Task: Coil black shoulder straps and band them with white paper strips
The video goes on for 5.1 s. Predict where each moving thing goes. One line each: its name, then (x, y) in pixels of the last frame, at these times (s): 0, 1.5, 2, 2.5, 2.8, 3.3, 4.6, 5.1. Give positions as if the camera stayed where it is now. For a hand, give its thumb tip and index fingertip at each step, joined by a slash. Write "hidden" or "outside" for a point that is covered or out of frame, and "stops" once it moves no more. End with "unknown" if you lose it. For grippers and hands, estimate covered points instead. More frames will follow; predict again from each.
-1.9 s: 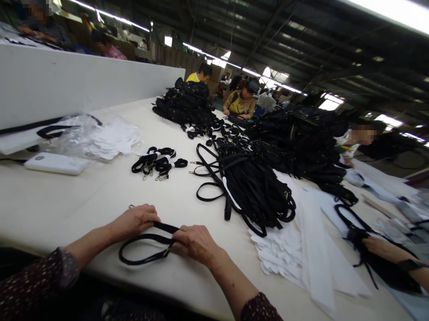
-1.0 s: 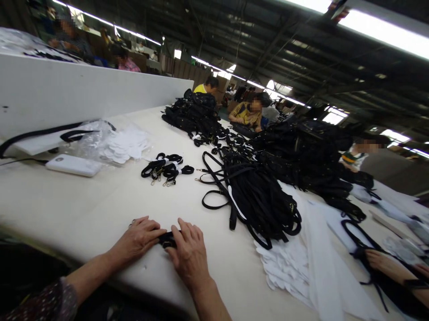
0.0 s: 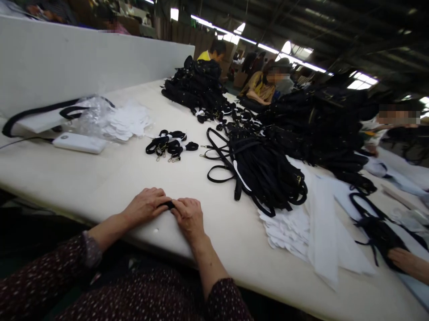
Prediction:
black shoulder strap: (169, 205) hidden hidden hidden (171, 197) (183, 203) (181, 199) (180, 197)
white paper strip: hidden hidden (309, 219) (220, 212) (205, 221) hidden hidden hidden
right hand: (170, 211)/(170, 203) (306, 248)/(299, 242) (305, 216)/(300, 214) (233, 225)/(226, 222) (219, 221)/(217, 218) (200, 212)/(196, 207) unknown

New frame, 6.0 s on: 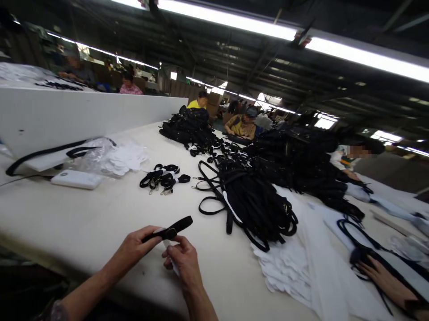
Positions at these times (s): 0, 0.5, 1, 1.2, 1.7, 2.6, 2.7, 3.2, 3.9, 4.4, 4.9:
black shoulder strap: (165, 235) (170, 246) (165, 243) (165, 245) (160, 247) (157, 246) (166, 247) (167, 243) (165, 242) (160, 250) (158, 249)
white paper strip: (170, 253) (165, 251) (168, 241) (167, 244) (165, 246) (165, 243) (171, 241) (171, 238) (168, 241) (166, 252) (165, 250)
left hand: (162, 236)/(167, 231) (160, 247)/(168, 242) (159, 245)/(165, 237) (159, 245)/(165, 236) (158, 246)/(165, 235) (159, 246)/(166, 234) (159, 247)/(168, 234) (160, 248)/(170, 232) (157, 249)/(166, 232) (160, 249)/(164, 238) (161, 250)/(164, 243)
right hand: (168, 246)/(168, 240) (172, 261)/(162, 254) (168, 240)/(168, 237) (168, 239)/(168, 241) (166, 241)/(167, 240) (167, 238)/(171, 222) (169, 233)/(174, 221) (171, 232)/(171, 220) (167, 230)/(167, 234) (170, 239)/(167, 238) (170, 244)/(171, 243)

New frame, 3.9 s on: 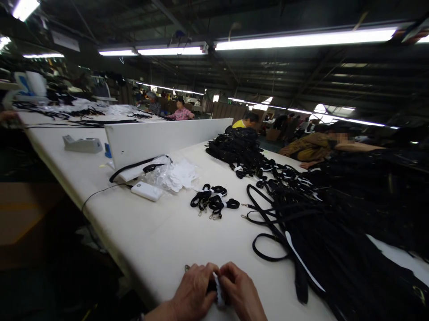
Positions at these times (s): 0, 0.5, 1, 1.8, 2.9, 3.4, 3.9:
black shoulder strap: (212, 285) (206, 293) (204, 291) (191, 252) outside (217, 243) (214, 199)
white paper strip: (219, 288) (213, 300) (212, 296) (193, 244) outside (217, 240) (219, 194)
left hand: (208, 295)/(218, 276) (209, 295)/(213, 280) (210, 297)/(213, 288) (206, 257)/(205, 260) unknown
right hand: (221, 275)/(220, 279) (223, 288)/(220, 285) (225, 298)/(226, 297) outside outside unknown

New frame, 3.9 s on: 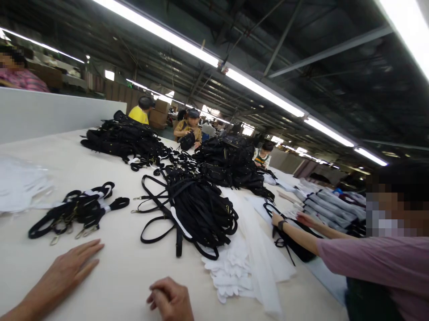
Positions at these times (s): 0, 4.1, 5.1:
black shoulder strap: hidden (91, 266) (98, 235)
left hand: (97, 262)/(102, 245) (26, 320)/(39, 304) (65, 276)/(79, 257)
right hand: (157, 281)/(152, 281) (161, 201)/(158, 202) (142, 232)/(139, 235)

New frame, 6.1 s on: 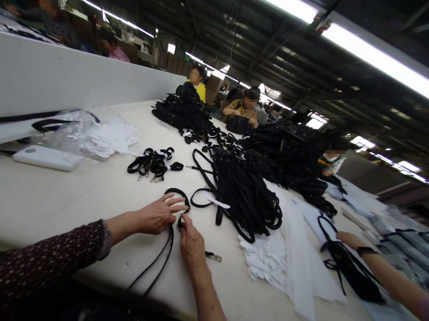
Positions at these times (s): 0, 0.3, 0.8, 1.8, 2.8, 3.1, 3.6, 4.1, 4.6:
black shoulder strap: (172, 223) (171, 223) (156, 222) (158, 222) (152, 230) (144, 224) (136, 224) (132, 220) (140, 220)
left hand: (170, 223)/(170, 227) (169, 223)/(169, 226) (153, 218)/(153, 221) (157, 216)/(159, 218) (152, 215)/(162, 207) (139, 214)/(142, 214) (140, 215)/(143, 217) (132, 206)/(141, 195) (136, 219)/(144, 218)
right hand: (184, 230)/(181, 214) (184, 236)/(180, 221) (194, 244)/(187, 238) (204, 256)/(195, 247) (162, 240)/(164, 244) (156, 235)/(158, 234) (146, 224)/(146, 222) (146, 220)/(146, 219) (147, 224)/(147, 216)

